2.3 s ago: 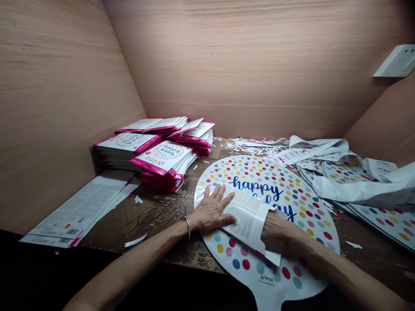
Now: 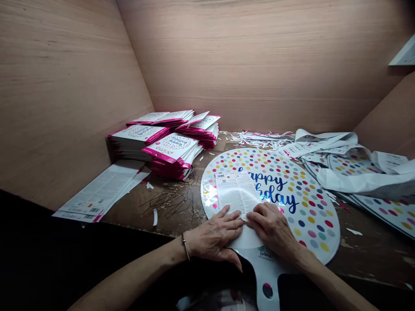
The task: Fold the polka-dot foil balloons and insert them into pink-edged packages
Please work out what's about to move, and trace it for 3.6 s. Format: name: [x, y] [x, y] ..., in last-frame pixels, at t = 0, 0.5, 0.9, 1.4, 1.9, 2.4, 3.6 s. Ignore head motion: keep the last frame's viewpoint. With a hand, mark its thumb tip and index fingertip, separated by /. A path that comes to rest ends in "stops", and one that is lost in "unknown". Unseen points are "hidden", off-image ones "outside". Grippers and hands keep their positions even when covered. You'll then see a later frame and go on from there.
pink-edged balloon package: [241, 209] [240, 209] [244, 213] [241, 211] [229, 196] [232, 199] hidden
left hand: [244, 270]/[250, 231] [242, 264]/[243, 237] [239, 265]/[240, 240] [233, 252]/[234, 241] [225, 221]/[227, 225] [229, 230]/[229, 234] [263, 228]/[246, 237]

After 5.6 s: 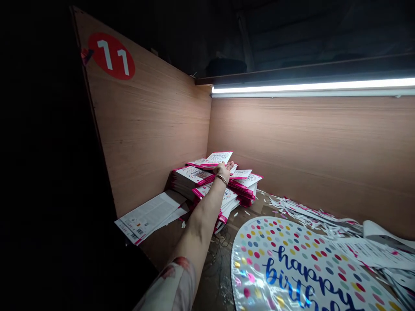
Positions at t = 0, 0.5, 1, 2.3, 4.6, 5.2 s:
pink-edged balloon package: [215, 159] [211, 159] [207, 160] stops
polka-dot foil balloon: [308, 276] [308, 276] [308, 276] [320, 310] outside outside

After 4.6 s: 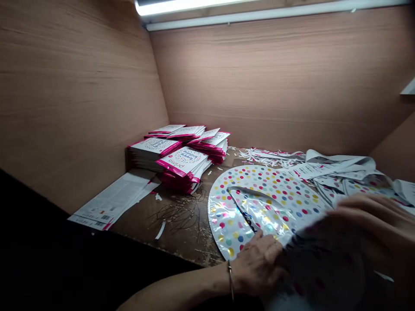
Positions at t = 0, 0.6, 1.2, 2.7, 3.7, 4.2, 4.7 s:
polka-dot foil balloon: [298, 242] [263, 222] [271, 193] [255, 212] [257, 194] [259, 197] [260, 203]
left hand: [288, 275]/[286, 257] [261, 236]/[257, 247] [226, 214]/[227, 215] [234, 215]/[235, 222] [256, 183]/[252, 184] [256, 191]/[257, 184] [259, 196]/[252, 192]
right hand: [313, 210]/[299, 205] [234, 190]/[236, 188] [300, 235]/[281, 230] [284, 176]/[279, 166] [266, 195]/[266, 196] [260, 204]/[258, 192] [257, 218]/[258, 203]

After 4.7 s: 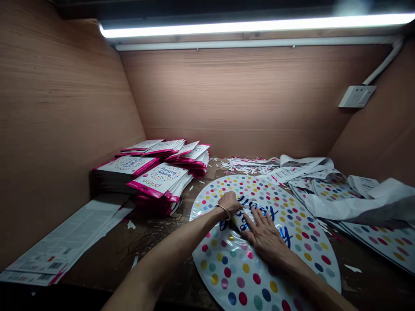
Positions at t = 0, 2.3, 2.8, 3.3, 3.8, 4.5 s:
polka-dot foil balloon: [245, 216] [303, 235] [287, 233] [285, 236] [278, 238] [271, 234]
pink-edged balloon package: [64, 240] [232, 235] [228, 238] [228, 238] [226, 238] [225, 234]
left hand: [243, 209]/[237, 205] [279, 277]/[261, 249] [285, 279]/[265, 252] [286, 281]/[268, 255] [283, 278]/[266, 258] [268, 260]/[263, 245]
right hand: [243, 234]/[243, 216] [311, 236]/[313, 231] [293, 230]/[292, 228] [288, 231]/[293, 229] [280, 249]/[263, 237] [252, 242]/[244, 232]

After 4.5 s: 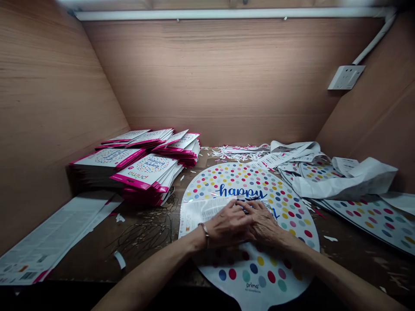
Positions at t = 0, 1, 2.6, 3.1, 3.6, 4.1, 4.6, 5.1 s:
polka-dot foil balloon: [258, 216] [245, 215] hidden hidden hidden hidden hidden hidden
pink-edged balloon package: [214, 219] [197, 213] [219, 212] [219, 215] [221, 215] [218, 219] [219, 221] [221, 222]
left hand: [255, 239]/[251, 226] [228, 220]/[226, 225] [212, 213]/[211, 197] [211, 212]/[212, 198] [213, 214]/[213, 200] [236, 238]/[236, 217] [240, 245]/[237, 219] [240, 247]/[237, 220]
right hand: [240, 224]/[233, 216] [220, 221]/[219, 216] unknown

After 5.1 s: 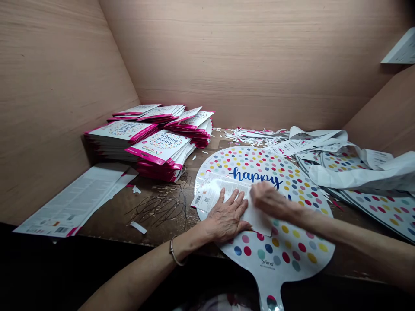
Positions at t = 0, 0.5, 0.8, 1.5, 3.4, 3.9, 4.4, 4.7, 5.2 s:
pink-edged balloon package: [232, 202] [233, 208] [232, 214] [227, 206] [231, 228] [126, 99] [154, 109] stops
left hand: [252, 226]/[249, 202] [238, 252]/[237, 222] [229, 268]/[227, 248] [221, 232]/[225, 225] [241, 201]/[238, 198] [137, 93]/[144, 97] [194, 123]/[197, 129] [244, 221]/[250, 211] [244, 225]/[248, 213]
right hand: [263, 185]/[258, 190] [256, 242]/[253, 220] [251, 257]/[246, 234] [244, 223]/[240, 226] unknown

